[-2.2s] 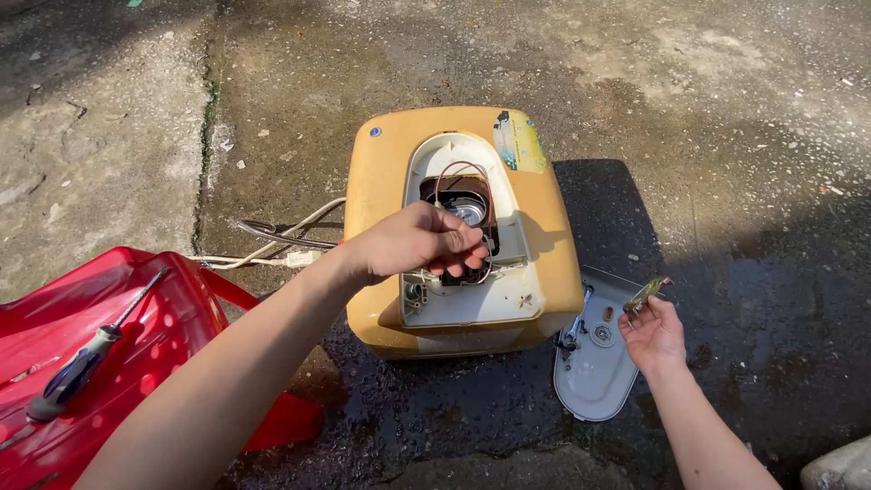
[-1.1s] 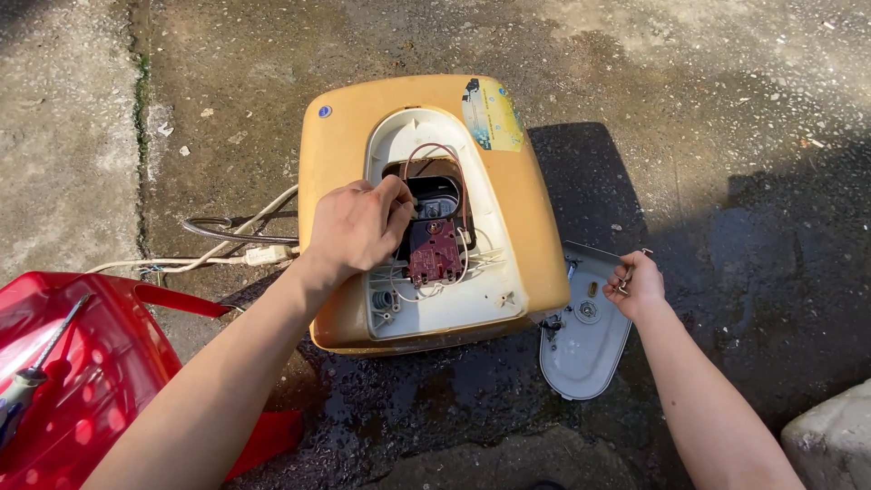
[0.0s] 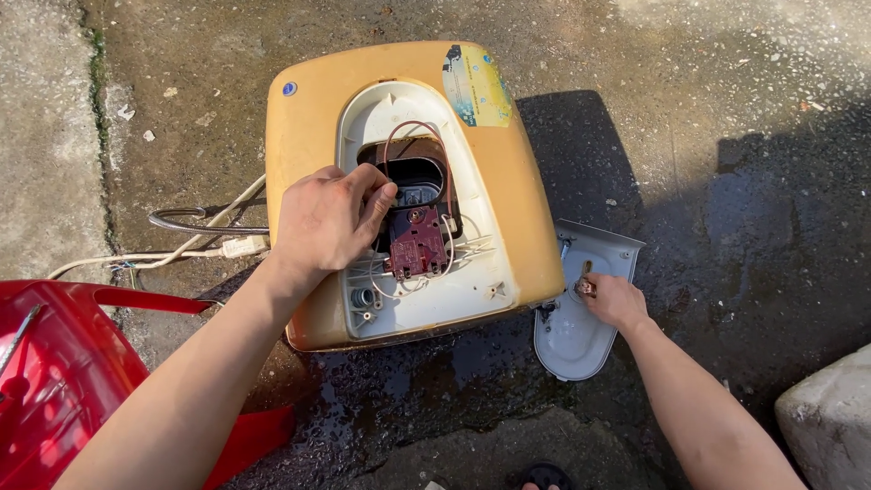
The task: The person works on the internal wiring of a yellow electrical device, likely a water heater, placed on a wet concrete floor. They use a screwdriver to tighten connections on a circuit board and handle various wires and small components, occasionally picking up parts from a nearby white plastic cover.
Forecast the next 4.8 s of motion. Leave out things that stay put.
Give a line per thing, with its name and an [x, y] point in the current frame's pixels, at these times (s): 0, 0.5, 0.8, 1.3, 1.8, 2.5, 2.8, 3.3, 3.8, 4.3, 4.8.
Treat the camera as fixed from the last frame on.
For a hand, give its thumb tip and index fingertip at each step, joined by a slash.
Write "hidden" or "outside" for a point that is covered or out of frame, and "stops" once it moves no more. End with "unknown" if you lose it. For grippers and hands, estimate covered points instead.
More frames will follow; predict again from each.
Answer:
brass-coloured metal bracket: [587, 287] [583, 297] [583, 294] [557, 306] [583, 301] [550, 311] [551, 306] [612, 245] [619, 245] [457, 173] [408, 189]
left hand: [388, 187]/[376, 199] [390, 185]/[374, 201] [390, 183]/[374, 203] [390, 184]/[375, 206] [387, 183]/[373, 205] [387, 185]/[372, 205] [382, 182]/[374, 202] [378, 172]/[376, 176] [366, 174]/[375, 180] [375, 181]/[367, 182] [367, 177]/[360, 181]
right hand: [585, 295]/[588, 295] [584, 299]/[591, 303] [584, 298]/[592, 301] [556, 310]/[569, 311] [580, 309]/[587, 307] [549, 313]/[549, 307] [552, 308]/[555, 307] [594, 241]/[597, 240] [596, 238]/[595, 244] [453, 185]/[470, 196] [427, 187]/[433, 197]

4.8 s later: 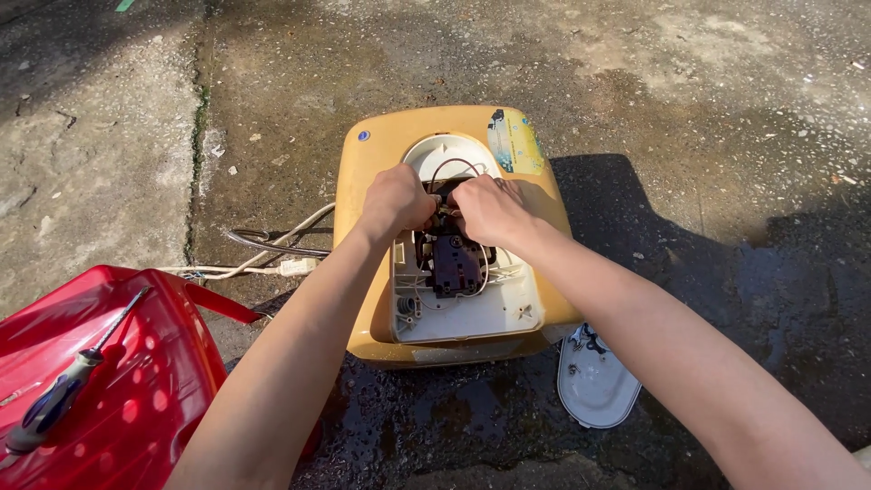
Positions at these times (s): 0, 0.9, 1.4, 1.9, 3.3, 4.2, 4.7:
left hand: [422, 199]/[414, 203] [434, 204]/[427, 209] [422, 210]/[417, 174] [424, 210]/[415, 173] [425, 220]/[417, 171] [427, 209]/[414, 167] [425, 208]/[422, 192]

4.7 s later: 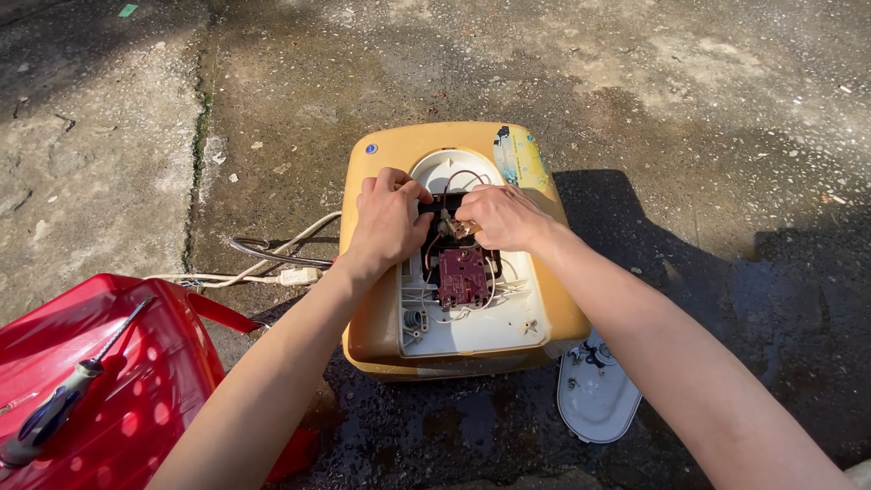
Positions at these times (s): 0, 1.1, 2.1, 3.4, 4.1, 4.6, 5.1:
brass-coloured metal bracket: [461, 227] [461, 228] [463, 229] [460, 203] [457, 209] stops
right hand: [485, 224]/[476, 227] [483, 226]/[477, 227] [487, 228]/[487, 230] [486, 202]/[484, 208] [474, 201]/[474, 210] [483, 208]/[482, 212] [475, 205]/[473, 211]

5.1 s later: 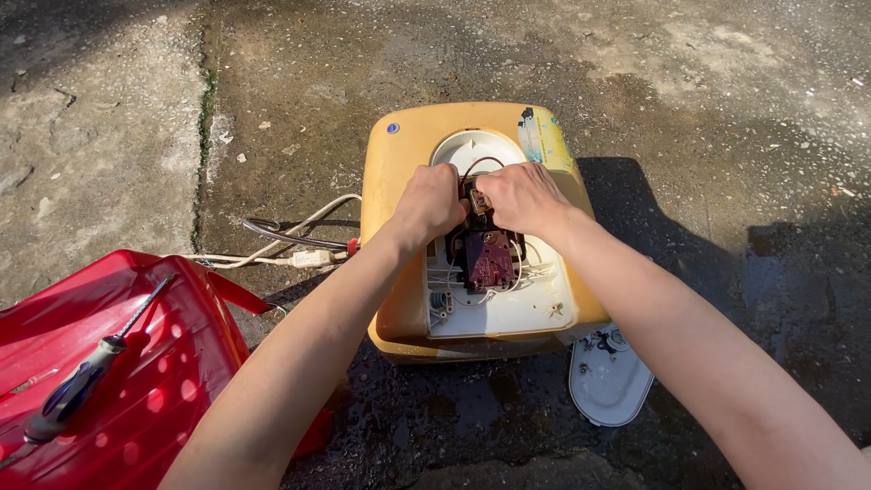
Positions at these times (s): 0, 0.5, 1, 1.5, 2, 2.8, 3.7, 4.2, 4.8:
brass-coloured metal bracket: [479, 201] [477, 190] [493, 193] [486, 189] [492, 168] [474, 197] [480, 209] stops
left hand: [462, 203]/[452, 198] [461, 202]/[451, 199] [458, 200]/[452, 200] [458, 202]/[452, 201] [455, 201]/[452, 202] [452, 205]/[452, 197] [458, 197]/[454, 197] [447, 222]/[442, 221] [446, 222]/[437, 227]
right hand: [499, 193]/[497, 200] [489, 196]/[497, 197] [500, 202]/[512, 201] [508, 195]/[508, 196] [515, 187]/[516, 189] [496, 194]/[495, 200] [500, 214]/[508, 214] [488, 215]/[507, 217] [489, 213]/[503, 215]

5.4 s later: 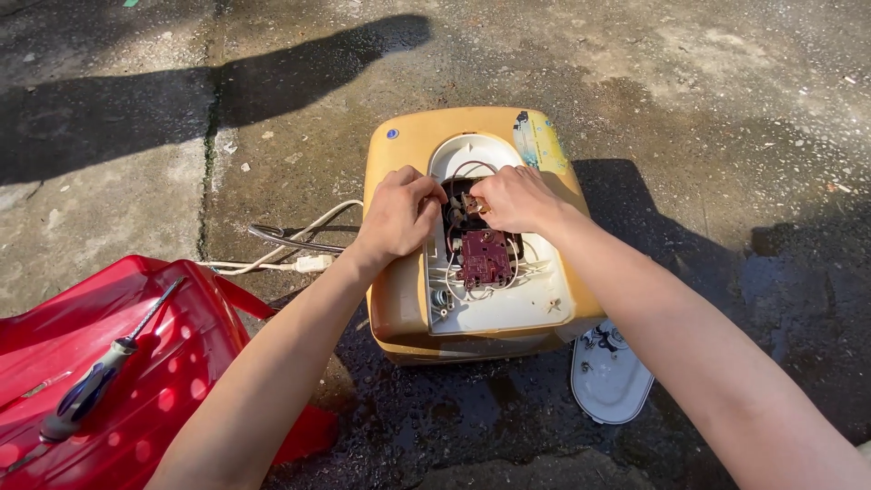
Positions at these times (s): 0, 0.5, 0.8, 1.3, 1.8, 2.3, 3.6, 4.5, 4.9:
brass-coloured metal bracket: [475, 204] [474, 204] [474, 206] [477, 206] [476, 205] [479, 206] [498, 223] [489, 191] [529, 175]
left hand: [433, 204]/[443, 206] [486, 212]/[457, 241] [485, 215]/[460, 241] [441, 203]/[453, 200] [455, 214]/[457, 204] [458, 211]/[452, 203] [456, 207]/[458, 210] [462, 214]/[464, 215] [458, 215]/[463, 212]
right hand: [489, 212]/[494, 213] [490, 210]/[492, 211] [490, 212]/[495, 211] [497, 211]/[500, 211] [497, 210]/[503, 210] [500, 209]/[509, 210] [514, 237]/[497, 231] [495, 208]/[484, 205] [517, 163]/[507, 163]

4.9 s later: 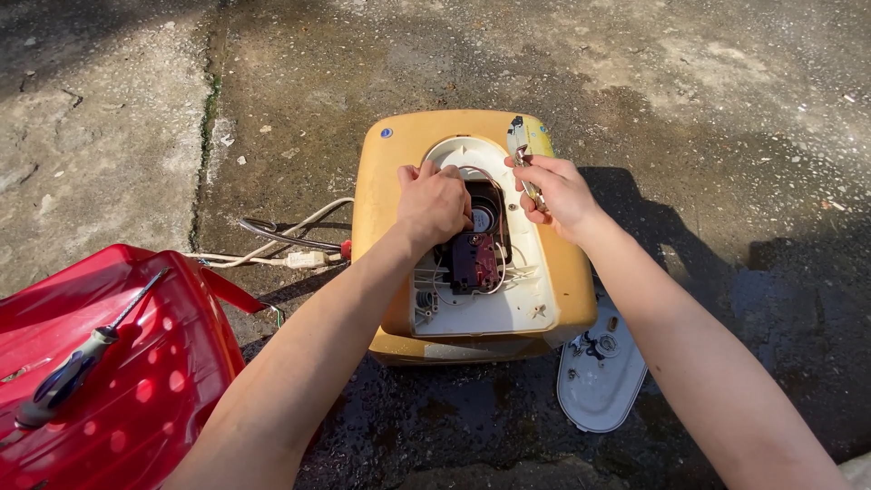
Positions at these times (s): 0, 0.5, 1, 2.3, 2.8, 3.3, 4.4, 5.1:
brass-coloured metal bracket: [529, 180] [489, 185] [487, 182] [490, 176] [477, 203] [497, 192] [486, 186] hidden
left hand: [457, 217]/[462, 214] [458, 214]/[457, 212] [458, 217]/[458, 214] [455, 184]/[464, 176] [453, 191]/[461, 185] [457, 199]/[454, 204] [461, 193]/[460, 199] [436, 183]/[440, 189]
right hand: [518, 167]/[509, 167] [487, 212]/[495, 201] [483, 205]/[493, 197] [486, 183]/[498, 145] [482, 205]/[487, 174] [499, 185]/[500, 169] [494, 202]/[503, 202] [480, 204]/[478, 205]

